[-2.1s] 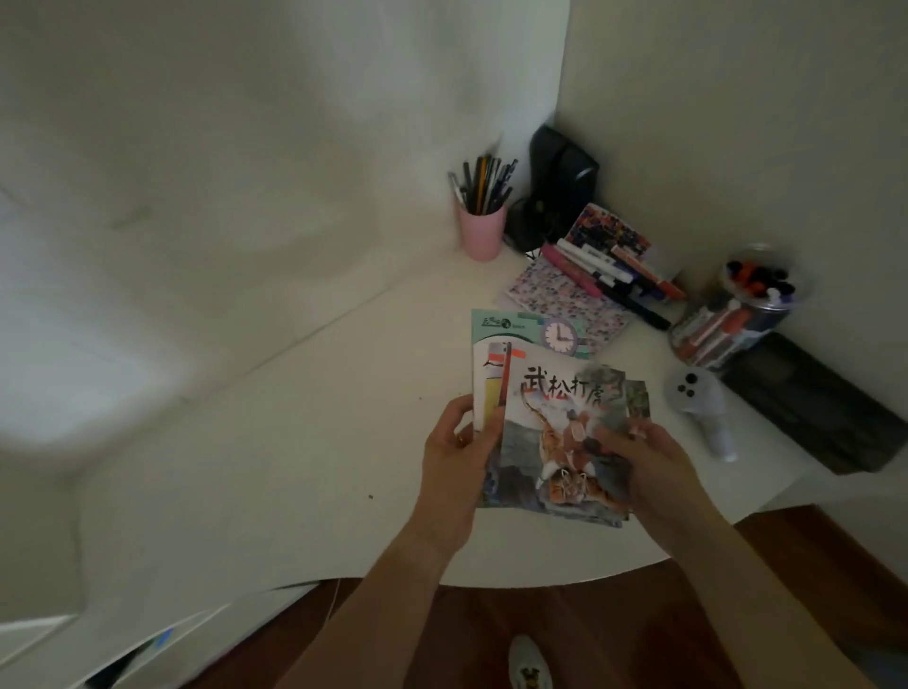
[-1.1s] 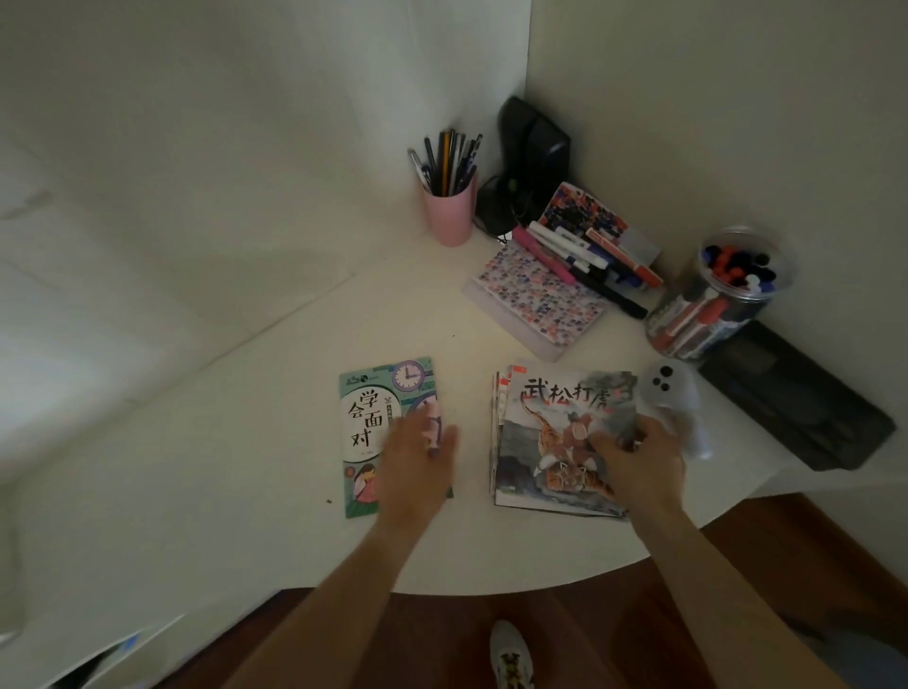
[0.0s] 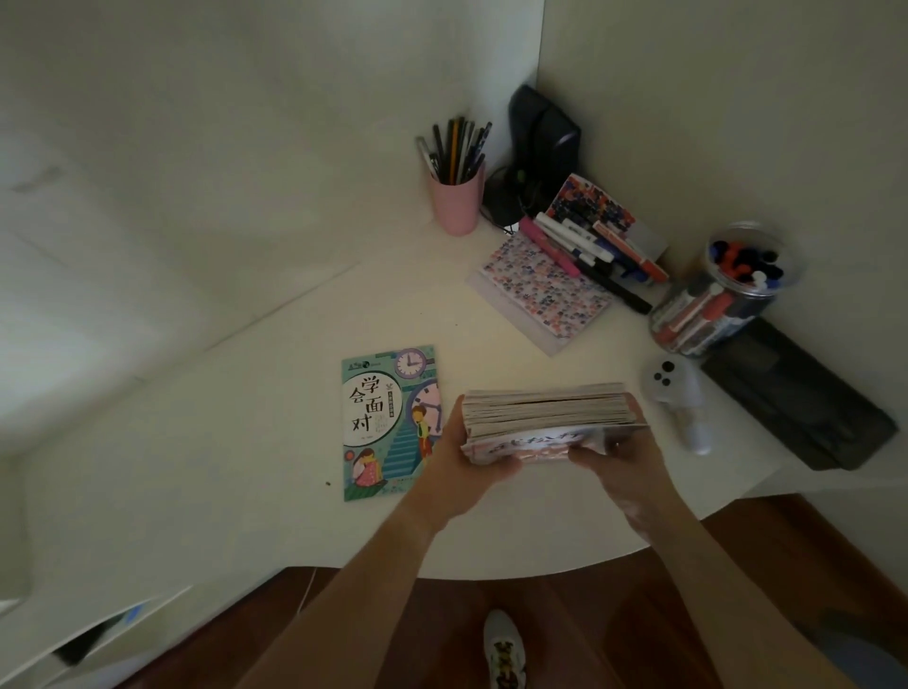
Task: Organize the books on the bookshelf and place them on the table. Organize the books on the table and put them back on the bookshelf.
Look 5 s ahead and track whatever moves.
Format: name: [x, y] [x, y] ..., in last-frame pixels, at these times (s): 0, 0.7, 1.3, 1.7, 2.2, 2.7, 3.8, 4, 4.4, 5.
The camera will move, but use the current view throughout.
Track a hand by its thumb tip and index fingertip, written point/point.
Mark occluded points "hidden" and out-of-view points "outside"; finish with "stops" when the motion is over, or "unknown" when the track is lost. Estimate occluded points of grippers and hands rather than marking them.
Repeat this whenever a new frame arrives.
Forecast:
stack of thin picture books with tiger cover: [550, 426] [503, 418] hidden hidden hidden hidden hidden hidden hidden hidden
left hand: [507, 464]/[494, 411] [477, 488]/[437, 402] unknown
right hand: [569, 460]/[585, 405] [507, 480]/[531, 458] unknown

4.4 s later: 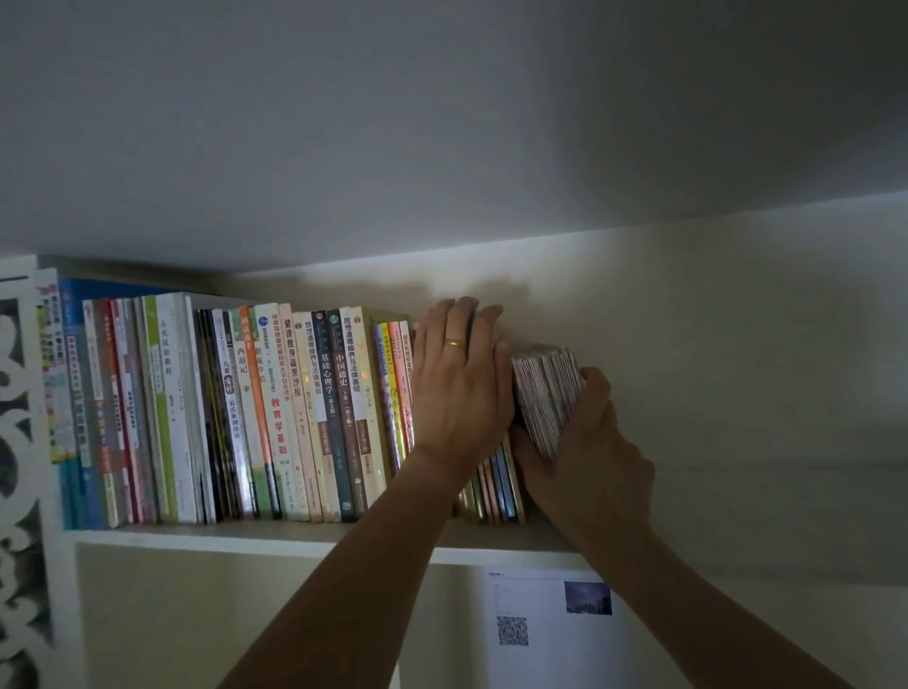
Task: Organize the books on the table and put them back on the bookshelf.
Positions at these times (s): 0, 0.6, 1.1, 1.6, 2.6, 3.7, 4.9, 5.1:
teal book with clock cover: hidden hidden hidden hidden hidden outside [441, 473] [363, 393]
stack of thin picture books with tiger cover: [549, 405] [538, 431] [530, 446] [504, 440] [508, 489] hidden [475, 474] [475, 474]
bunch of thin colorful books: [490, 455] [488, 434] [465, 373] [465, 420] stops
left hand: [493, 338]/[492, 312] [531, 386]/[516, 333] [538, 429]/[504, 358] [431, 455]/[369, 398] [471, 525]/[428, 453] outside [415, 502]/[393, 471] [359, 426]/[331, 406]
right hand: [512, 418]/[585, 374] [534, 423]/[556, 354] [531, 355]/[514, 350] [483, 459]/[568, 371] [509, 500]/[591, 401] outside [535, 443]/[538, 402] [470, 416]/[553, 325]

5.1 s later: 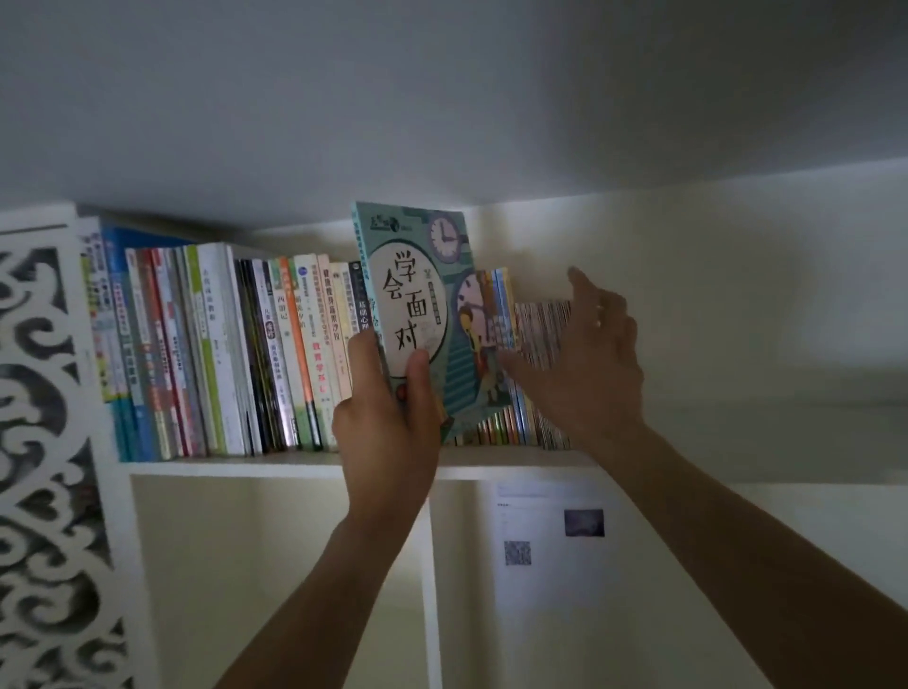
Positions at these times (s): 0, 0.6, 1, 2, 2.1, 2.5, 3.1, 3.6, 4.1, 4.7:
teal book with clock cover: [430, 321] [493, 325] [550, 335] [529, 349] [530, 351] [514, 320] stops
stack of thin picture books with tiger cover: [543, 348] [588, 352] [669, 356] [571, 367] [565, 365] [570, 371] [540, 348] [556, 329] stops
left hand: [419, 353]/[393, 337] [483, 356]/[458, 339] [559, 366]/[536, 355] [542, 399]/[515, 325] [543, 396]/[514, 324] [560, 399]/[543, 336] [422, 405]/[396, 360] [422, 406]/[397, 355] [446, 405]/[445, 349] [451, 377]/[452, 342]
right hand: [501, 353]/[574, 274] [555, 366]/[603, 329] [637, 356]/[707, 334] [548, 364]/[573, 337] [545, 362]/[566, 337] [580, 341]/[563, 327] [496, 385]/[557, 303] [445, 390]/[476, 318] [460, 378]/[471, 317] [461, 361]/[509, 288]

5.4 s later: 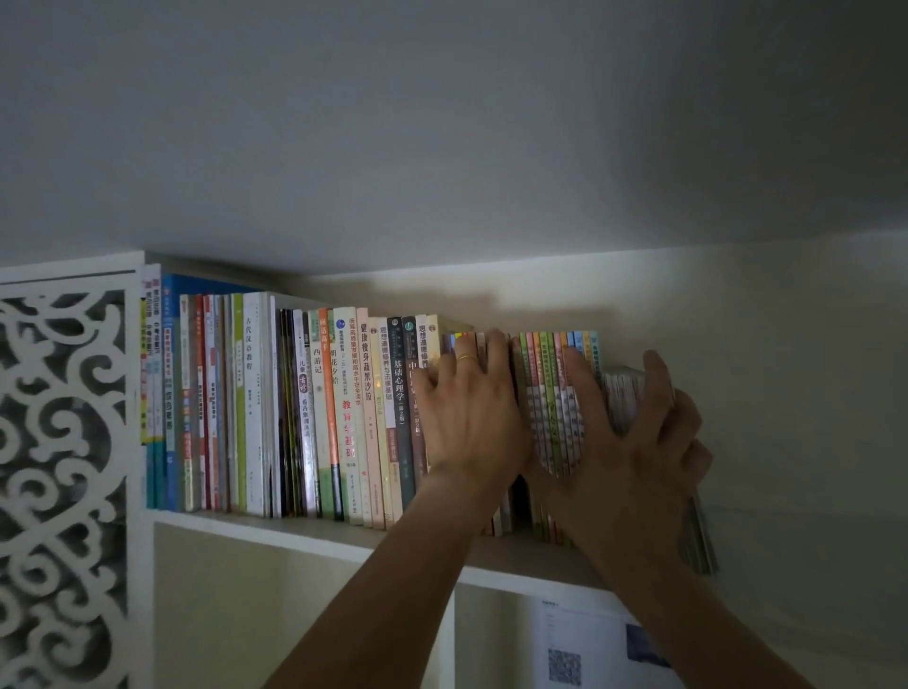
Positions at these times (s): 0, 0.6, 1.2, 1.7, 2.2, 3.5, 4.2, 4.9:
stack of thin picture books with tiger cover: [627, 405] [627, 405] [622, 450] [738, 446] [729, 457] [629, 448] [621, 421] [637, 455]
white book with red deer cover: [504, 419] [490, 442] [487, 474] [649, 465] [652, 464] [594, 437] [578, 425] [578, 425]
left hand: [518, 394]/[487, 328] [483, 400]/[467, 409] [458, 420]/[440, 432] [628, 394]/[599, 398] [655, 424]/[577, 357] [583, 527]/[580, 471] [450, 507]/[435, 507] [297, 481]/[275, 449]
right hand: [524, 437]/[584, 359] [532, 440]/[578, 359] [593, 494]/[672, 402] [717, 474]/[799, 461] [714, 508]/[804, 476] [577, 477]/[665, 413] [557, 465]/[658, 399] [395, 511]/[387, 440]

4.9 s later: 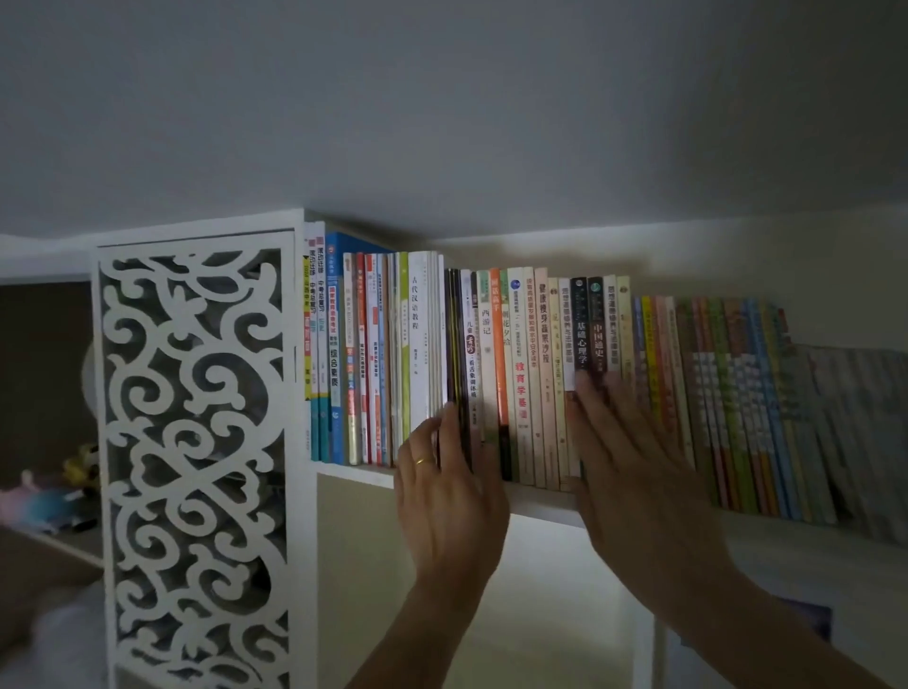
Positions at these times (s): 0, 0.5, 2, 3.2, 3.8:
left hand: [487, 440]/[456, 408] [445, 478]/[434, 428] [414, 422]/[391, 362] [821, 446]/[814, 376] [839, 460]/[845, 389]
right hand: [587, 473]/[580, 402] [464, 451]/[456, 394] [443, 426]/[465, 348] [860, 483]/outside [836, 478]/outside

